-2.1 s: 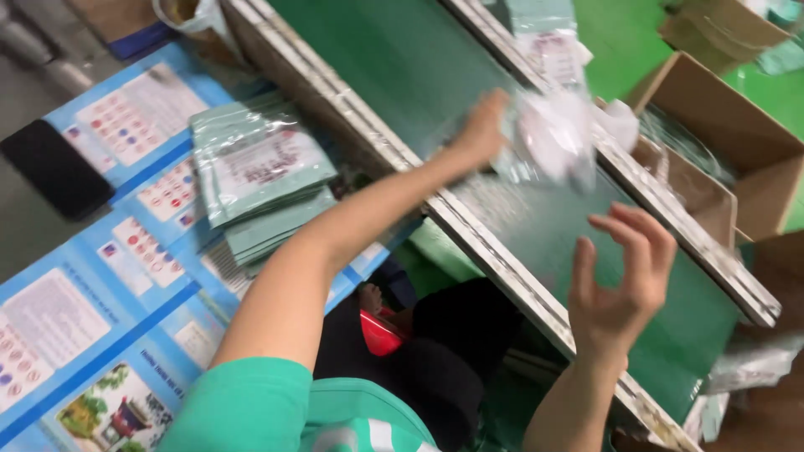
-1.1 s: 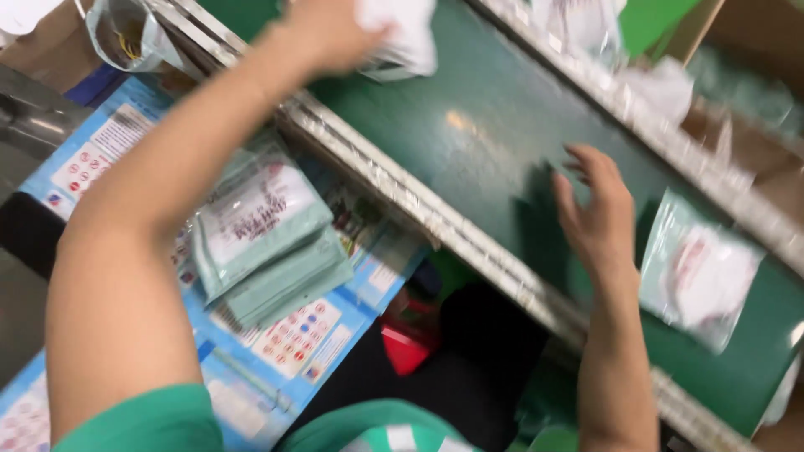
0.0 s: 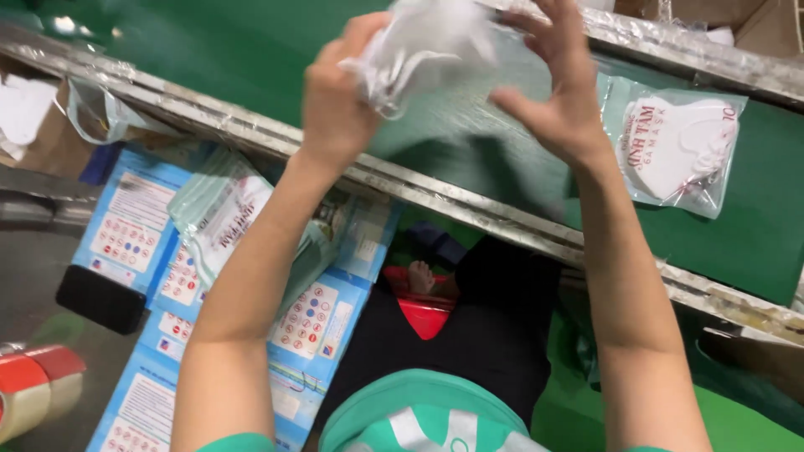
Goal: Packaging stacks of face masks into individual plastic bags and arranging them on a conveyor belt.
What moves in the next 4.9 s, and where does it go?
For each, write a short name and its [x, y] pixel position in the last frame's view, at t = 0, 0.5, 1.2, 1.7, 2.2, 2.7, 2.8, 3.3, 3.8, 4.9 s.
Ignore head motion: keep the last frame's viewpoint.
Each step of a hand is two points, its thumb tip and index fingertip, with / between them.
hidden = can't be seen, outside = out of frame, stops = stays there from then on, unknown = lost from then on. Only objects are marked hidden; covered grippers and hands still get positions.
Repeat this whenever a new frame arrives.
stack of white face masks: [425, 50] [467, 79] [457, 105] [492, 78] [455, 113] [285, 239] [294, 237] [334, 219] [338, 202] [403, 310]
mint-green printed plastic bag: [226, 220] [226, 220] [226, 220] [226, 220] [254, 217] [215, 246] [209, 237] [281, 174] [277, 175] [390, 300]
left hand: [416, 79]/[396, 20] [462, 143]/[418, 44] [463, 155]/[429, 68] [400, 169]/[378, 133] [280, 248]/[283, 239] [251, 249]/[248, 244] [245, 248]/[243, 248] [273, 265]/[246, 250] [331, 230]/[326, 211] [335, 291]/[337, 281]
right hand: [484, 97]/outside [462, 128]/[491, 34] [440, 155]/[480, 40] [506, 90]/[502, 60] [459, 119]/[464, 87] [294, 227]/[292, 205] [306, 225]/[307, 216] [348, 208]/[350, 182] [386, 226]/[380, 221] [460, 246]/[462, 247]

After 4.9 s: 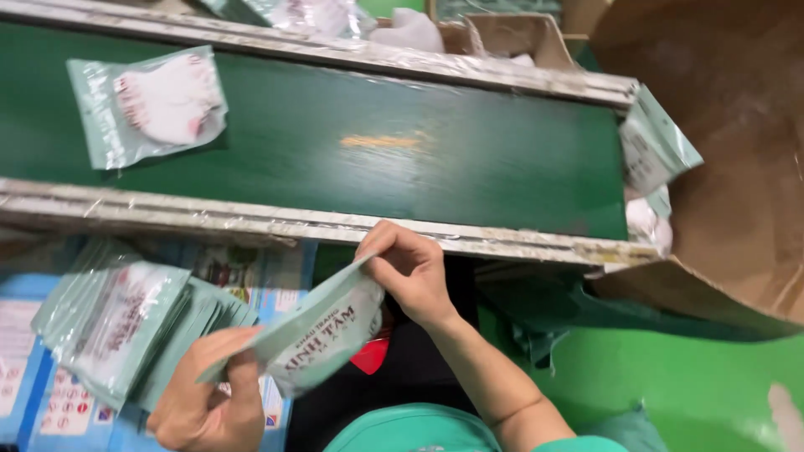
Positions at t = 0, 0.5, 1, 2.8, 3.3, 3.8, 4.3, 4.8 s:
mint-green printed plastic bag: [314, 331] [319, 350] hidden hidden [556, 145] stops
filled mint-green mask bag: [151, 107] [151, 107] [151, 107] [151, 107] [323, 115] [455, 120] [561, 161] [561, 161]
stack of white face masks: hidden hidden hidden hidden hidden hidden [277, 119] [310, 114]
left hand: [252, 339]/[253, 330] [309, 341]/[302, 329] [41, 349]/outside [14, 291]/outside unknown
right hand: [368, 261]/[369, 261] [353, 308]/[351, 301] [501, 182]/[509, 180] [219, 233]/[178, 194] [320, 163]/[317, 142] [403, 93]/[407, 81] [309, 126]/[325, 84] [314, 139]/[342, 45]

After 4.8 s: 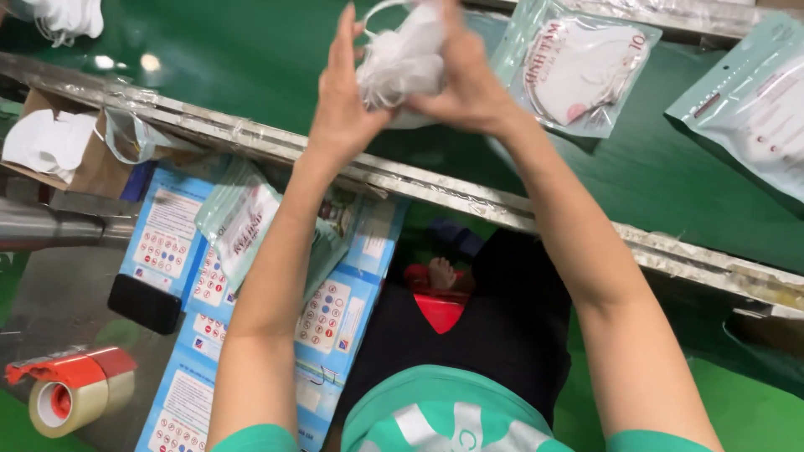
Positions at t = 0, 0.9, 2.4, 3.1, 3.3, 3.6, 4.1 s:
stack of white face masks: [402, 60] [380, 87] [392, 79] [429, 73] [426, 70] [321, 204] [326, 233]
mint-green printed plastic bag: [241, 223] [241, 223] [241, 223] [256, 229] [274, 229] [264, 202] [256, 217]
left hand: [397, 94]/[347, 5] [414, 139]/[377, 85] [430, 122]/[399, 83] [284, 237]/[279, 235] [307, 245]/[303, 240] [304, 218]/[303, 214] [267, 219]/[271, 220]
right hand: [407, 88]/outside [384, 136]/[403, 8] [400, 137]/[417, 17] [444, 61]/[449, 63] [436, 63]/[432, 60] [332, 185]/[319, 169] [322, 213]/[326, 202]

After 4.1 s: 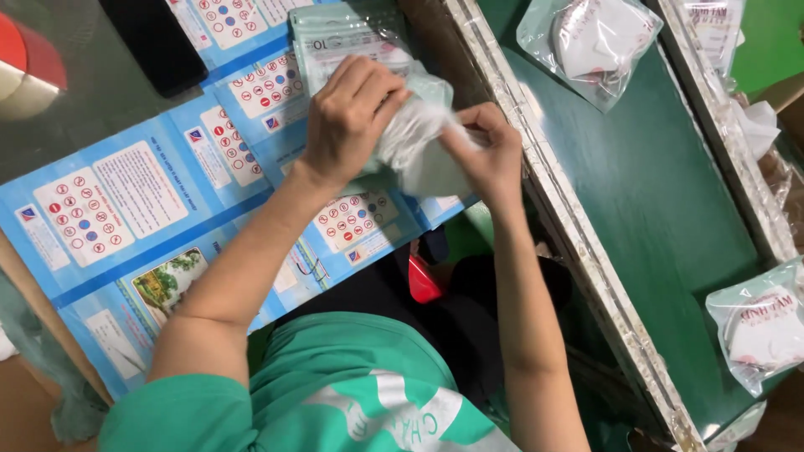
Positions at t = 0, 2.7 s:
stack of white face masks: [425, 148] [420, 239]
mint-green printed plastic bag: [389, 78] [483, 239]
left hand: [392, 88]/[396, 92] [363, 172]/[383, 157]
right hand: [443, 128]/[450, 121] [550, 220]/[553, 214]

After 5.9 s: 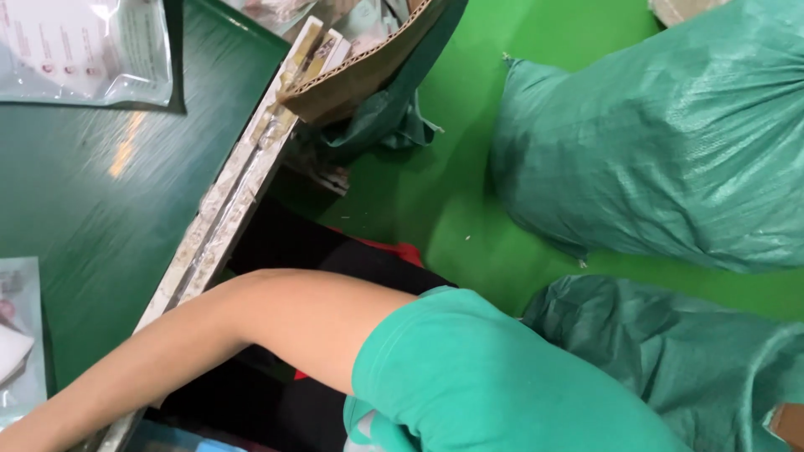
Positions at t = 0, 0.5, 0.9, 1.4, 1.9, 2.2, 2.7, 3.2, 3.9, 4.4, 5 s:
stack of white face masks: hidden hidden hidden [16, 334] outside outside [169, 446] outside outside [262, 448] outside

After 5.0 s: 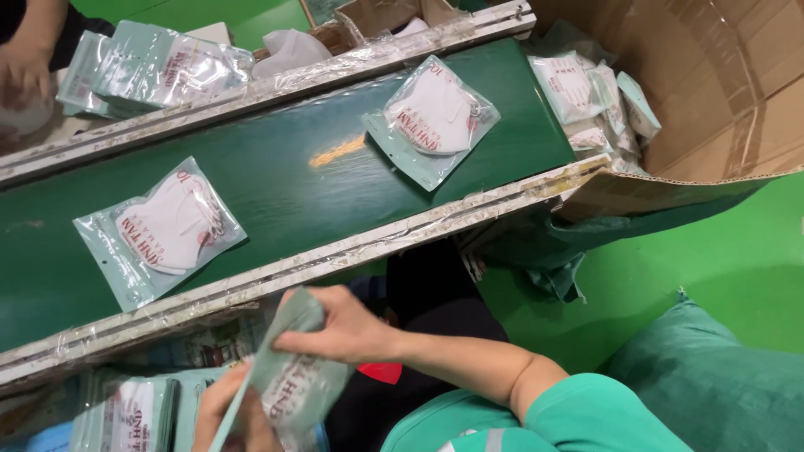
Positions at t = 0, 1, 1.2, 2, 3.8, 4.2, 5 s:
stack of white face masks: [299, 392] [480, 82] [480, 82] [480, 82] hidden hidden hidden
mint-green printed plastic bag: [283, 377] [471, 84] [471, 84] [471, 84] hidden hidden hidden
filled mint-green mask bag: [163, 232] [170, 245] [162, 265] [512, 150] stops
stack of white face masks: hidden hidden hidden hidden [67, 283] [137, 267] [202, 219]
left hand: [250, 387]/[242, 373] [223, 244]/[189, 222] [203, 248]/[160, 236] [251, 214]/[237, 195] [66, 273]/[38, 280] [116, 286]/[96, 277] [248, 261]/[154, 236]
right hand: [281, 349]/[279, 331] [195, 386]/[171, 389] [132, 311]/[118, 285] [100, 368]/[92, 341] [175, 371]/[129, 382] [176, 227]/[177, 192] [245, 250]/[198, 155]

